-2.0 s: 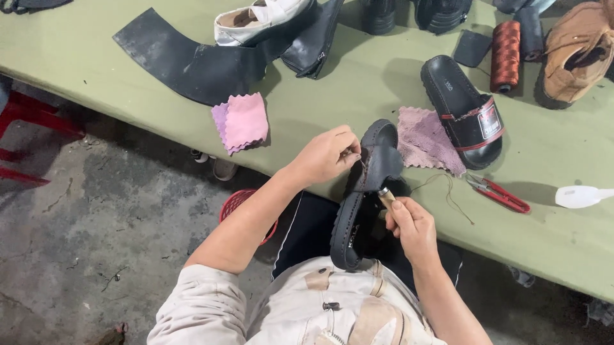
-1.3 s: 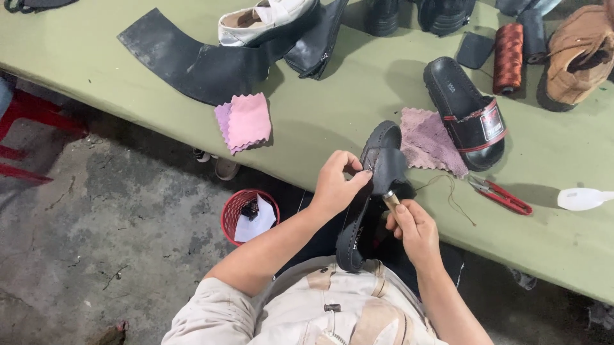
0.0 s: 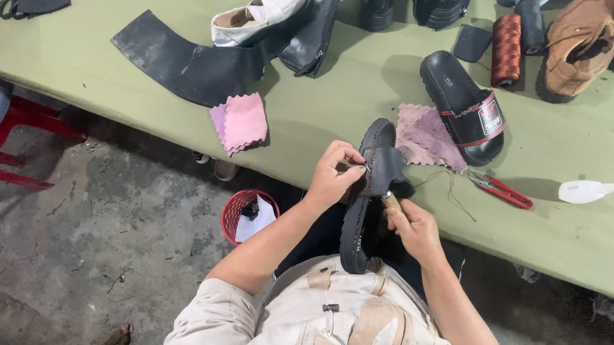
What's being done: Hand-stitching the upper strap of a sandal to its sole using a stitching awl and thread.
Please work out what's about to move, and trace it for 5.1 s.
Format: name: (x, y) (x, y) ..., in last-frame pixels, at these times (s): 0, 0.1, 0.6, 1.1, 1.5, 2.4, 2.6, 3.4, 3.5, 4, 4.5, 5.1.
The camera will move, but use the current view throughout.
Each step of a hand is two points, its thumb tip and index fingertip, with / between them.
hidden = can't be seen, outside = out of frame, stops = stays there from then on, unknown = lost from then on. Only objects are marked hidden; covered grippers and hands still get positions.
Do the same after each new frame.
brown stitching thread: (367, 167) (367, 167) (368, 167) (372, 170) (380, 174) (381, 170) (375, 167) (377, 166) (377, 166) (373, 162) (375, 160) (378, 166)
left hand: (364, 167)/(361, 162) (364, 167)/(362, 161) (364, 168)/(367, 160) (366, 172)/(369, 163) (373, 175)/(379, 167) (372, 172)/(380, 165) (366, 169)/(373, 161) (364, 170)/(375, 162) (364, 169)/(375, 162) (372, 164)/(373, 160) (369, 158)/(371, 155) (373, 169)/(377, 155)
right hand: (389, 208)/(392, 226) (389, 207)/(392, 227) (392, 208)/(387, 217) (396, 205)/(385, 207) (400, 206)/(393, 198) (380, 199)/(390, 201) (378, 199)/(391, 200) (381, 188)/(387, 193) (379, 192)/(388, 191) (381, 200)/(386, 200) stops

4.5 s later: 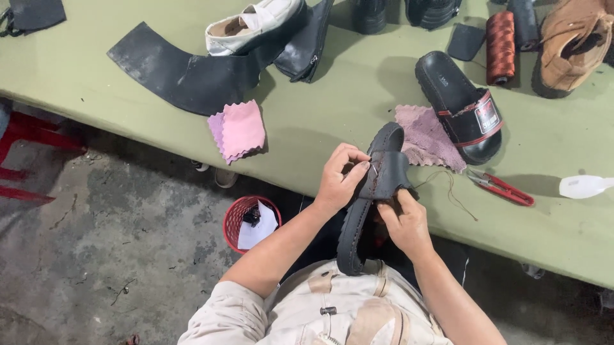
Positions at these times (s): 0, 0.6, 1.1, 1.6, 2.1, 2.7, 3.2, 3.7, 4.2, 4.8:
brown stitching thread: (371, 164) (375, 169) (370, 174) (376, 167) (373, 164) (378, 172) (377, 172) (377, 172) (380, 174) (384, 174)
left hand: (366, 161)/(368, 159) (369, 173)/(373, 159) (360, 170)/(358, 175) (373, 162)/(374, 161) (365, 160)/(365, 163) (380, 164)/(365, 142) (374, 176)/(361, 166) (376, 175)/(374, 165) (375, 175)/(381, 169) (380, 175)/(387, 169)

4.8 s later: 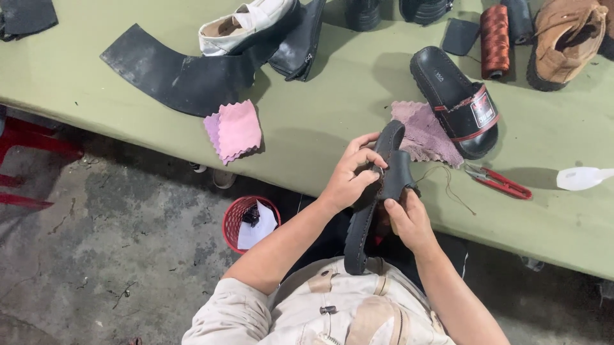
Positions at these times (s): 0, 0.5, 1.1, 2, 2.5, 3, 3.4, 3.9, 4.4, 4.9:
brown stitching thread: (381, 171) (381, 170) (381, 170) (386, 170) (381, 171) (377, 170) (375, 168) (370, 162) (366, 158) (369, 163)
left hand: (377, 171)/(384, 165) (380, 172)/(383, 165) (377, 166)/(383, 162) (382, 175)/(383, 164) (378, 174)/(379, 163) (373, 174)/(375, 164) (372, 174)/(373, 161) (363, 160)/(364, 154) (358, 153)/(362, 148) (358, 149)/(362, 155)

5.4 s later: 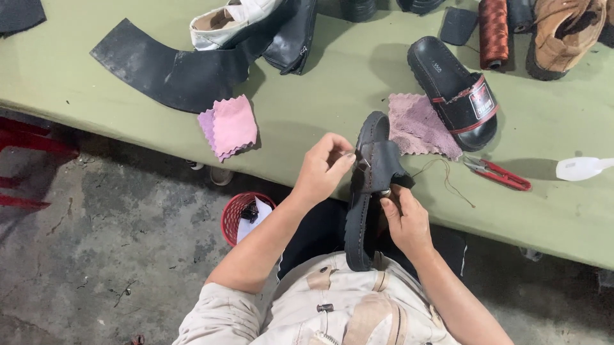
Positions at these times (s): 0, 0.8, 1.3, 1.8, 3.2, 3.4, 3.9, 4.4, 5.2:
wooden-handled stitching awl: (389, 196) (387, 198) (390, 206) (398, 207) (397, 208) (397, 209) (396, 208) (397, 207) (392, 205)
brown stitching thread: (361, 158) (361, 158) (370, 160) (382, 156) (395, 163) (396, 163) (394, 164) (395, 163) (386, 159)
left hand: (348, 156)/(347, 153) (357, 154)/(352, 155) (364, 152)/(363, 155) (381, 161)/(369, 145) (379, 168)/(372, 165) (379, 168)/(375, 154) (377, 167)/(376, 153) (376, 170)/(373, 152) (367, 159)/(363, 151)
right hand: (385, 200)/(389, 193) (380, 200)/(387, 191) (397, 195)/(405, 182) (382, 155)/(383, 152) (410, 156)/(416, 159) (413, 157)/(419, 160) (412, 158)/(418, 160) (414, 158)/(420, 160) (399, 151)/(406, 153)

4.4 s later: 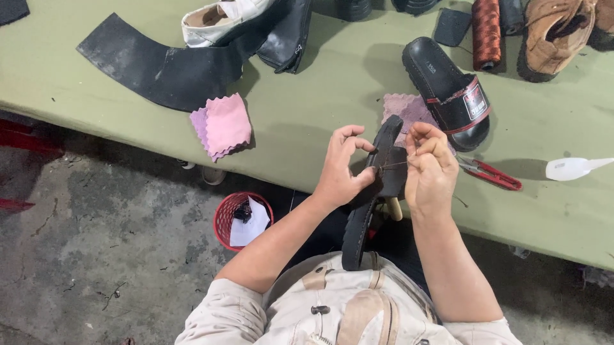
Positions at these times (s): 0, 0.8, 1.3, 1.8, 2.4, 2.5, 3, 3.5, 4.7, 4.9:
brown stitching thread: (392, 164) (383, 159) (385, 154) (387, 157) (388, 160) (387, 160) (383, 166) (378, 168) (383, 168) (384, 169)
left hand: (373, 170)/(370, 152) (364, 159)/(360, 151) (370, 161)/(366, 160) (380, 172)/(368, 167) (379, 172)/(366, 167) (377, 172)/(366, 167) (373, 173)/(364, 167) (372, 172)/(364, 168) stops
right hand: (410, 159)/(417, 161) (396, 151)/(403, 154) (400, 142)/(405, 146) (398, 144)/(403, 149) (398, 151)/(403, 155) (399, 153)/(402, 156) (390, 161)/(393, 160) (377, 166)/(382, 163) (394, 158)/(402, 161) (395, 159)/(402, 163)

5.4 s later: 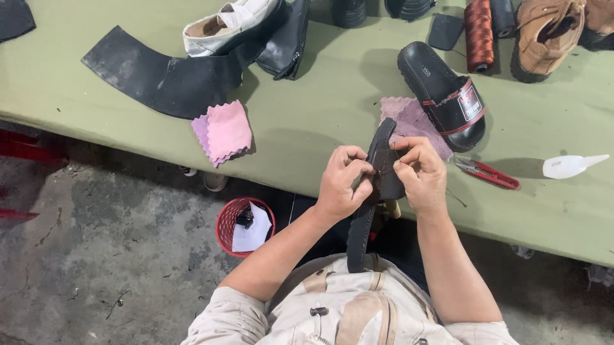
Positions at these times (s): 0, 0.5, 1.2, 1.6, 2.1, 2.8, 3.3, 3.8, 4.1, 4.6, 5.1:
black slide sandal with plain strap: (373, 194) (372, 193) (368, 191) (367, 191) (355, 184) (353, 179) (357, 178) (359, 184) stops
wooden-handled stitching awl: (392, 208) (391, 209) (389, 209) (388, 208) (374, 196) (377, 195) (383, 198) (388, 208) (382, 209) (384, 214) (383, 215)
brown stitching thread: (385, 169) (382, 165) (391, 152) (392, 148) (358, 157) (350, 153) (357, 162) (359, 170) (352, 172) (358, 175) (359, 176)
left hand: (369, 175)/(370, 175) (368, 165)/(364, 167) (365, 163)/(394, 155) (364, 159)/(385, 155) (351, 151)/(369, 145) (349, 151)/(362, 142) (354, 158)/(366, 147) (360, 163)/(368, 158) (351, 166)/(357, 161) (356, 170)/(362, 164) (355, 171)/(361, 165)
right hand: (395, 160)/(401, 164) (391, 155)/(397, 159) (393, 149)/(398, 149) (405, 153)/(414, 146) (364, 198)/(381, 181) (365, 196)/(378, 178) (374, 201)/(377, 187) (380, 218)/(382, 195) (373, 215)/(375, 196) (378, 219)/(380, 199) (379, 223)/(380, 205)

